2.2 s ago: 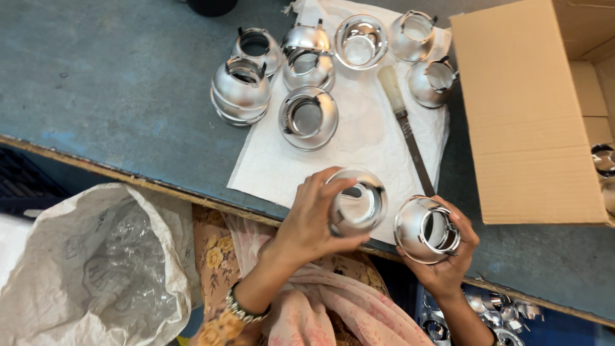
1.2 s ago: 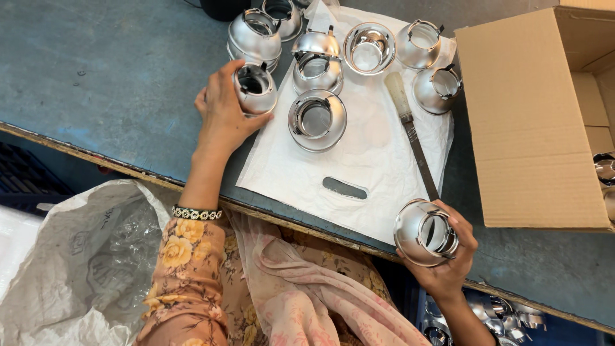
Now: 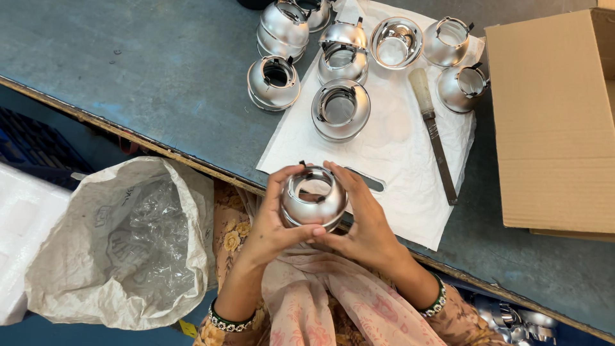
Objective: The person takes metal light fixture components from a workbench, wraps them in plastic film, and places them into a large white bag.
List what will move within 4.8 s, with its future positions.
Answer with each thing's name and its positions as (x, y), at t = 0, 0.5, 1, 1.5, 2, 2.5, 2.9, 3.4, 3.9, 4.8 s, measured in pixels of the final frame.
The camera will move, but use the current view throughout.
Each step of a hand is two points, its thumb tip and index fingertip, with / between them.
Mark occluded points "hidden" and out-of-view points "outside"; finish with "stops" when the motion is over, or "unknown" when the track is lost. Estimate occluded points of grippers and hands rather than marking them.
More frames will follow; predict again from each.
silver dome reflector stack: (313, 199) (299, 193) (269, 75) (288, 62) (289, 70) stops
silver dome reflector: (340, 109) (340, 109) (340, 109) (340, 109) (340, 109) (340, 109) (333, 101) (328, 132) (371, 172) (360, 178)
silver dome reflector: hidden hidden hidden hidden hidden hidden (344, 111) (353, 138) (368, 192) (352, 193)
silver dome reflector: hidden hidden hidden hidden hidden hidden (354, 118) (368, 142) (384, 203) (412, 193)
left hand: (323, 231)/(301, 168) (313, 224)/(284, 162) (302, 104)/(249, 45) (305, 101)/(268, 36) (306, 104)/(269, 46) (362, 149)/(327, 82) (352, 132)/(314, 82) (349, 172)/(302, 119) (371, 209)/(348, 158) (358, 209)/(343, 170)
right hand: (311, 235)/(333, 163) (304, 231)/(320, 162) (346, 215)/(353, 181) (372, 210)/(371, 200) (364, 207)/(363, 200) (366, 209)/(366, 205) (366, 208)/(365, 204) (374, 206)/(401, 171) (368, 219)/(406, 165) (392, 206)/(429, 166)

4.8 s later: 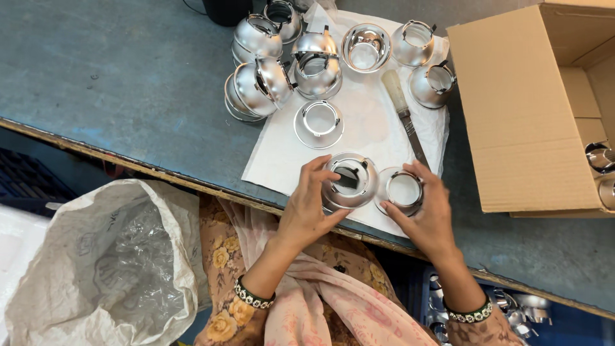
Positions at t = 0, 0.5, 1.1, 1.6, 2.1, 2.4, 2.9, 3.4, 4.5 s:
silver dome reflector: (348, 180) (332, 106) (319, 118) (202, 31) (210, 39) stops
silver dome reflector: (319, 124) (319, 124) (317, 128) (206, 44) (211, 57) stops
silver dome reflector stack: (318, 75) (318, 75) (318, 75) (318, 75) (318, 75) (318, 75) (318, 75) (330, 69) (314, 47)
silver dome reflector: (315, 45) (315, 45) (315, 45) (315, 45) (315, 45) (315, 45) (327, 43) (326, 56) (313, 30)
silver dome reflector: (365, 48) (365, 48) (365, 48) (365, 48) (365, 48) (365, 48) (365, 48) (365, 48) (382, 38)
left hand: (349, 211)/(330, 173) (336, 139)/(320, 100) (328, 150)/(301, 109) (222, 55)/(183, 16) (234, 46)/(198, 22) (343, 69)/(337, 4) (317, 73)/(330, 15) (320, 89)/(353, 32) (378, 72)/(389, 48)

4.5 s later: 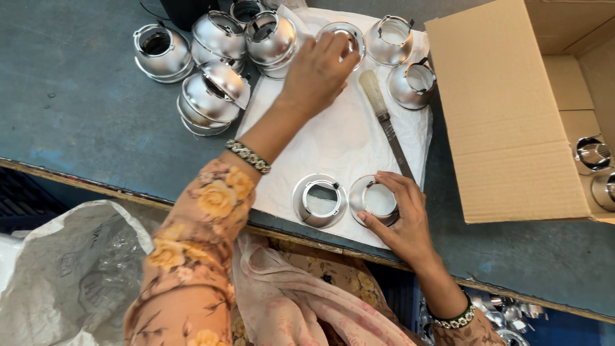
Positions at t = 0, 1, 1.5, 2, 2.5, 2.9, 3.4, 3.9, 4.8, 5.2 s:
silver dome reflector: (320, 200) (320, 200) (320, 200) (320, 200) (320, 200) (320, 200) (320, 200) (320, 200) (322, 209) (321, 214)
silver dome reflector: (341, 45) (347, 58) (341, 64) (336, 71) stops
silver dome reflector: (390, 40) (390, 40) (390, 40) (386, 7) (337, 59) stops
silver dome reflector: (412, 85) (412, 85) (412, 85) (412, 85) (412, 85) (417, 72) (340, 35) (335, 47) stops
left hand: (342, 79)/(350, 55) (349, 76)/(361, 44) (371, 55)/outside (377, 38)/outside (396, 90)/(406, 19) (423, 99)/(416, 48) (356, 51)/outside (361, 99)/(344, 54) (337, 230)/(310, 182) (335, 236)/(314, 190)

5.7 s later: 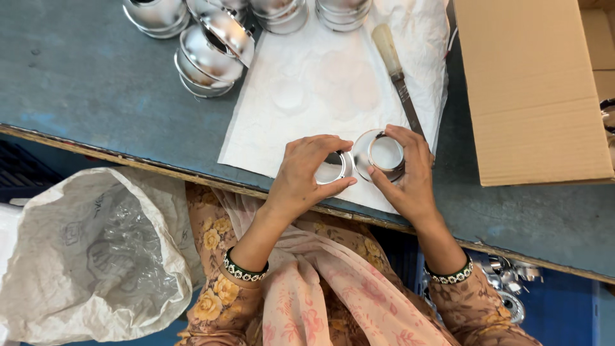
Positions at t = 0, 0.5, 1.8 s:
silver dome reflector: (329, 166) (317, 142) (315, 145)
left hand: (353, 181)/(347, 142) (338, 171)/(310, 105) (299, 100)/(292, 71)
right hand: (369, 170)/(388, 131) (374, 170)/(397, 128) (397, 154)/(416, 122)

